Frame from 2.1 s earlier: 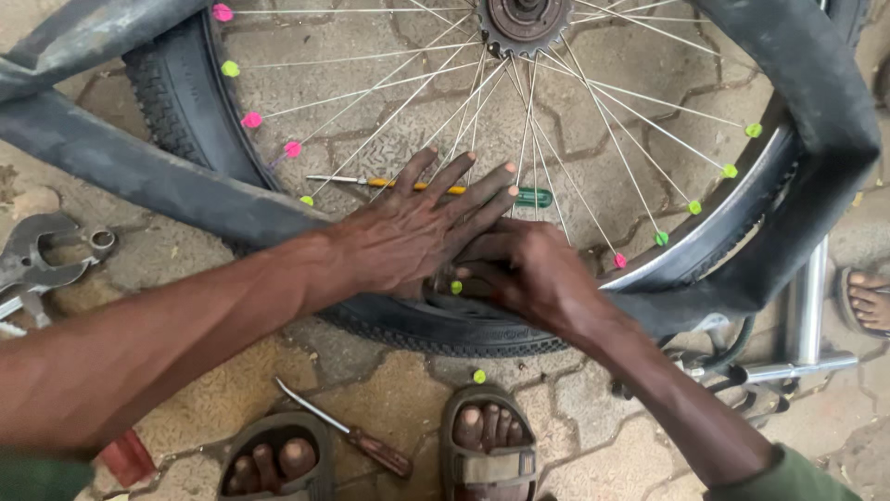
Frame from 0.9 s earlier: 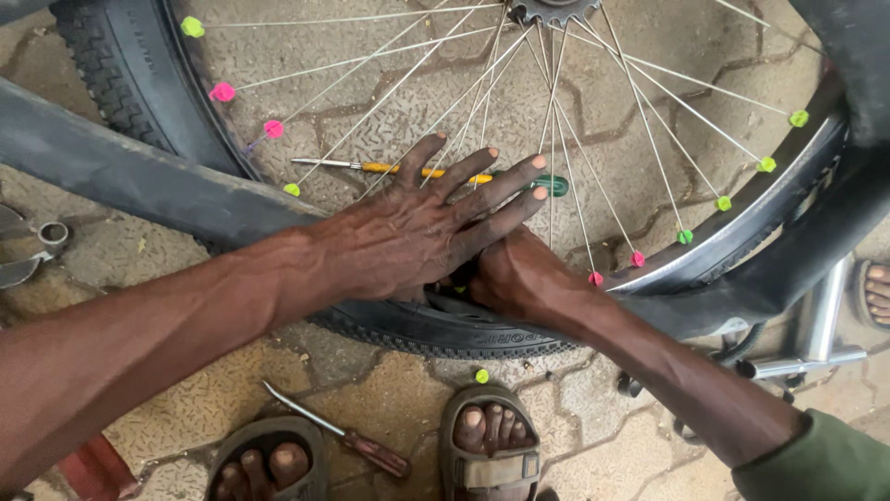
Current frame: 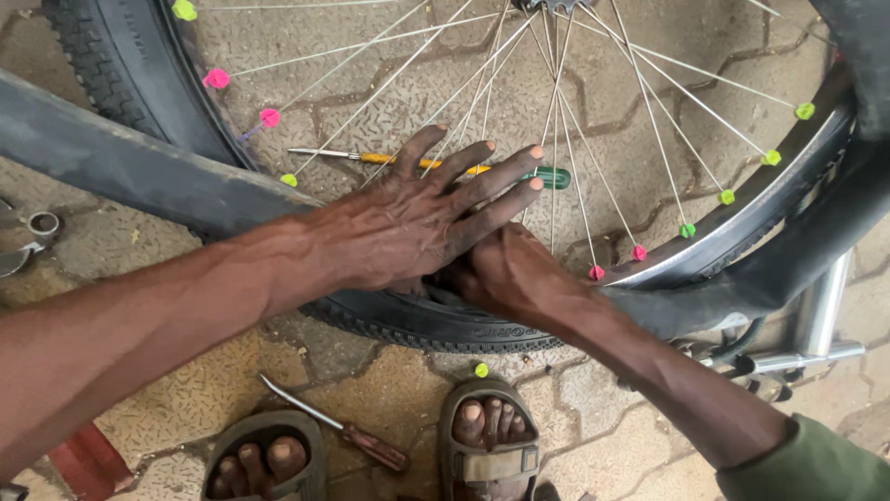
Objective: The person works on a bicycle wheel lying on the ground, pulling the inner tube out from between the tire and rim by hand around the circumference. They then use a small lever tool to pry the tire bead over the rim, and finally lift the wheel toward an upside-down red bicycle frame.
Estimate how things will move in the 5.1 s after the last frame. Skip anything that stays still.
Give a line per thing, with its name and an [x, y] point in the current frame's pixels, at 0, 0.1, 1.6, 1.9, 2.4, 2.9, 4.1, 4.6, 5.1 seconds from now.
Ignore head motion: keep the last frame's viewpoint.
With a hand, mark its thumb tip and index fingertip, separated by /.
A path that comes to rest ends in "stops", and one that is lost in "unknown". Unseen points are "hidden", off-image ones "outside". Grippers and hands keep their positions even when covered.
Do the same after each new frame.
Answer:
bicycle wheel with black tire and colorful spoke beads: [553, 11] [556, 7] [560, 6] [563, 7] outside outside [532, 91] [566, 3] outside
black rubber inner tube: [222, 199] [225, 201] [224, 207] [222, 203] [205, 187] [211, 197] [242, 207] [228, 180] [221, 195]
left hand: [449, 233]/[536, 185] [439, 236]/[529, 189] [413, 300]/[450, 245] [412, 345]/[390, 270] [394, 333]/[388, 249] [392, 309]/[388, 260] [396, 319]/[396, 251] [388, 314]/[385, 253] [402, 317]/[394, 268]
right hand: [457, 272]/[454, 254] [461, 261]/[456, 246] [470, 281]/[446, 211] [469, 267]/[457, 227] [446, 247]/[431, 235] [464, 264]/[457, 252] [547, 292]/[550, 280] [526, 379]/[521, 354] [485, 272]/[476, 249]

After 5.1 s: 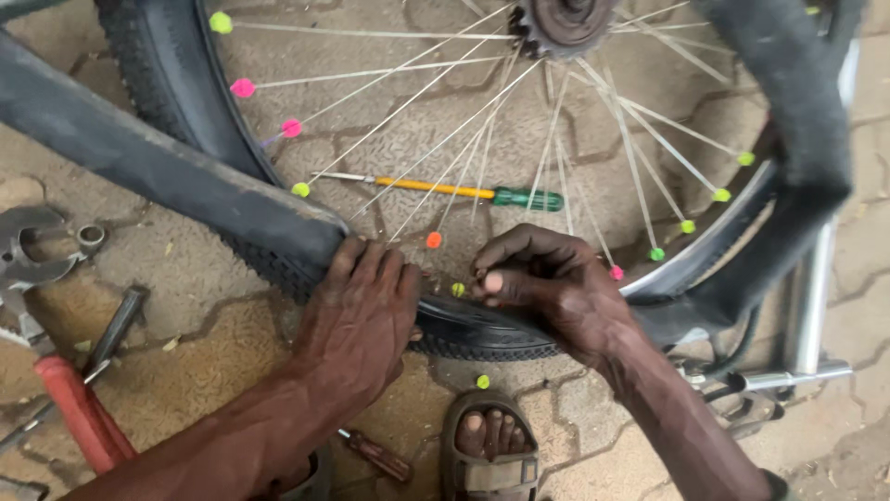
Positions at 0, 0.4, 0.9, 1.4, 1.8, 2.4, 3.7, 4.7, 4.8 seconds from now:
bicycle wheel with black tire and colorful spoke beads: [563, 21] [568, 42] [569, 42] [576, 10] [551, 10] [552, 2] [571, 10] stops
black rubber inner tube: [250, 212] [253, 218] [256, 220] [251, 202] outside outside outside outside outside
left hand: [409, 328]/[402, 282] [411, 325]/[404, 281] [407, 322]/[403, 281] [416, 327]/[416, 260] [418, 335]/[423, 244] [300, 255]/[295, 172] [374, 305]/[350, 226] stops
right hand: [487, 284]/[479, 264] [446, 284]/[432, 278] [441, 285]/[433, 288] [446, 284]/[451, 271] [450, 269]/[427, 262] [426, 260]/[421, 254] [387, 259]/[385, 249] [380, 261]/[386, 251] [382, 257]/[397, 256]

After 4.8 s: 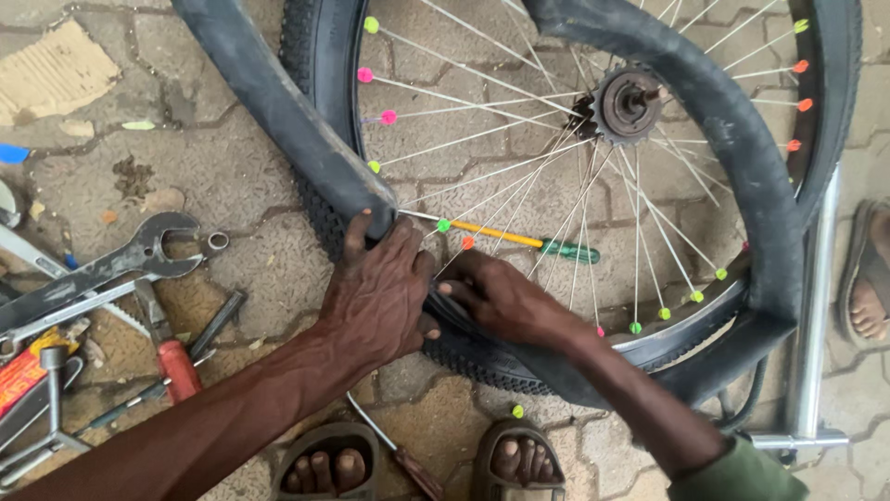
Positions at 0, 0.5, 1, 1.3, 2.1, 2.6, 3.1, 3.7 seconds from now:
bicycle wheel with black tire and colorful spoke beads: [626, 106] [631, 105] [628, 104] [627, 105] [626, 104] [626, 93] [599, 74] [598, 83]
black rubber inner tube: [681, 63] [690, 75] [693, 77] [668, 51] [681, 60] [691, 70] [682, 57] [695, 76]
left hand: [432, 335]/[416, 260] [433, 332]/[420, 261] [433, 340]/[421, 261] [435, 341]/[429, 264] [435, 333]/[421, 255] [435, 328]/[424, 251] [396, 306]/[416, 238] [465, 330]/[465, 274]
right hand: [447, 286]/[453, 288] [450, 281]/[456, 284] [445, 287]/[446, 285] [450, 289]/[457, 288] [461, 289]/[456, 279] [436, 415]/[436, 398] [429, 435]/[408, 384] outside

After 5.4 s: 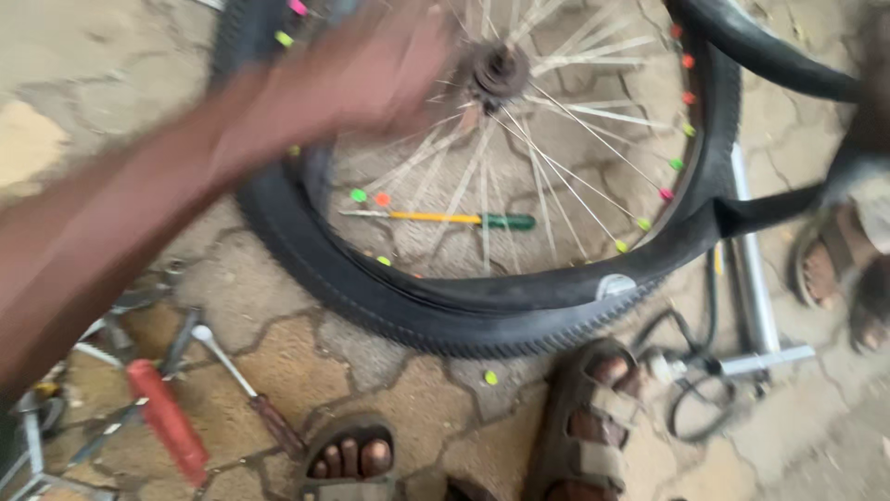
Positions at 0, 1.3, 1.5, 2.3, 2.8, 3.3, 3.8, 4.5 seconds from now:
bicycle wheel with black tire and colorful spoke beads: [496, 75] [513, 84] [513, 83] [510, 93] [506, 109] [511, 95] [502, 102] [518, 55]
black rubber inner tube: [723, 218] [653, 281] [656, 282] [621, 288] [625, 284] [617, 285] [628, 288] [698, 245]
right hand: [781, 101]/[769, 47] [467, 360]/[463, 288] [460, 363]/[458, 289] [509, 287]/[480, 252] [504, 314]/[471, 279] [483, 369]/[466, 289] [490, 361]/[472, 291] [543, 346]/[485, 242]

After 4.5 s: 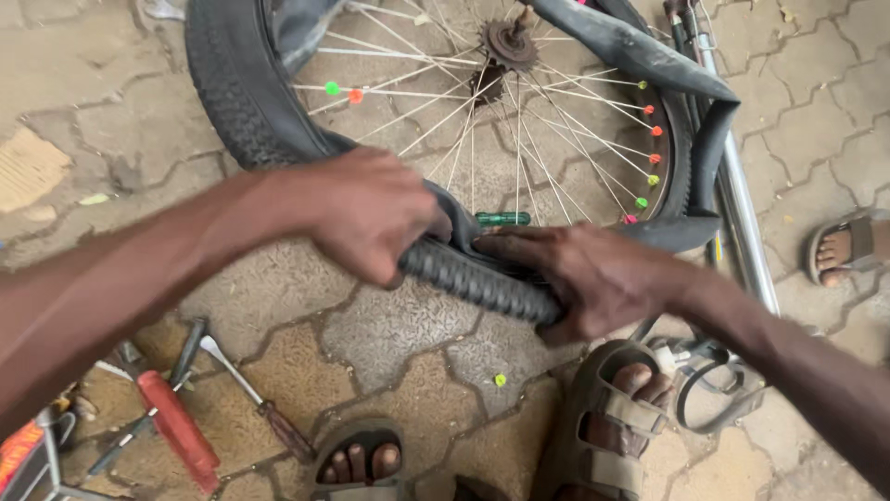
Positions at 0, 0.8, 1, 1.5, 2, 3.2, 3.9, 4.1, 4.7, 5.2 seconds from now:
bicycle wheel with black tire and colorful spoke beads: [503, 56] [512, 67] [496, 81] [485, 84] [481, 96] [484, 89] [483, 81] [485, 82] [480, 90] [486, 97]
black rubber inner tube: [688, 230] [672, 251] [649, 257] [640, 269] [623, 276] [629, 253] [611, 309] [625, 190] [618, 185] [641, 220]
left hand: [363, 261]/[392, 244] [444, 327]/[457, 272] [450, 338]/[451, 294] [411, 369]/[440, 299] [342, 274]/[345, 255] [335, 295]/[355, 283] [352, 313]/[359, 242] [351, 289]/[360, 249] [365, 253]/[375, 237] [344, 289]/[385, 255]
right hand: [541, 339]/[479, 240] [521, 262]/[508, 237] [505, 266]/[497, 254] [517, 283]/[490, 253] [483, 309]/[447, 277] [434, 358]/[426, 302] [690, 185]/[719, 165] [787, 150]/[812, 145] [503, 275]/[469, 243] [477, 361]/[467, 289]

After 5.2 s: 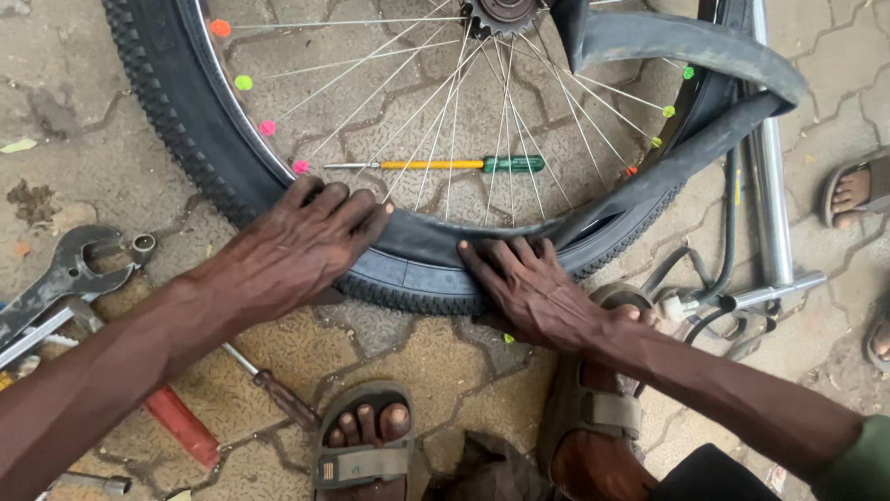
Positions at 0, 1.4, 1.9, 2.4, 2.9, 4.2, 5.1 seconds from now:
bicycle wheel with black tire and colorful spoke beads: [501, 11] outside outside outside [487, 24] outside outside
black rubber inner tube: [674, 167] [719, 159] [661, 261] [613, 193] [680, 198] [715, 183] [678, 185]
left hand: [337, 246]/[381, 207] [347, 260]/[368, 212] [388, 275]/[388, 216] [404, 249]/[402, 212] [372, 237]/[412, 216] [372, 281]/[380, 256] [386, 243]/[400, 224]
right hand: [483, 318]/[472, 243] [863, 8]/[846, 12] [762, 118]/[794, 82] [635, 172]/[647, 80] [528, 259]/[498, 232] [486, 291]/[473, 271] [681, 143]/[683, 118]

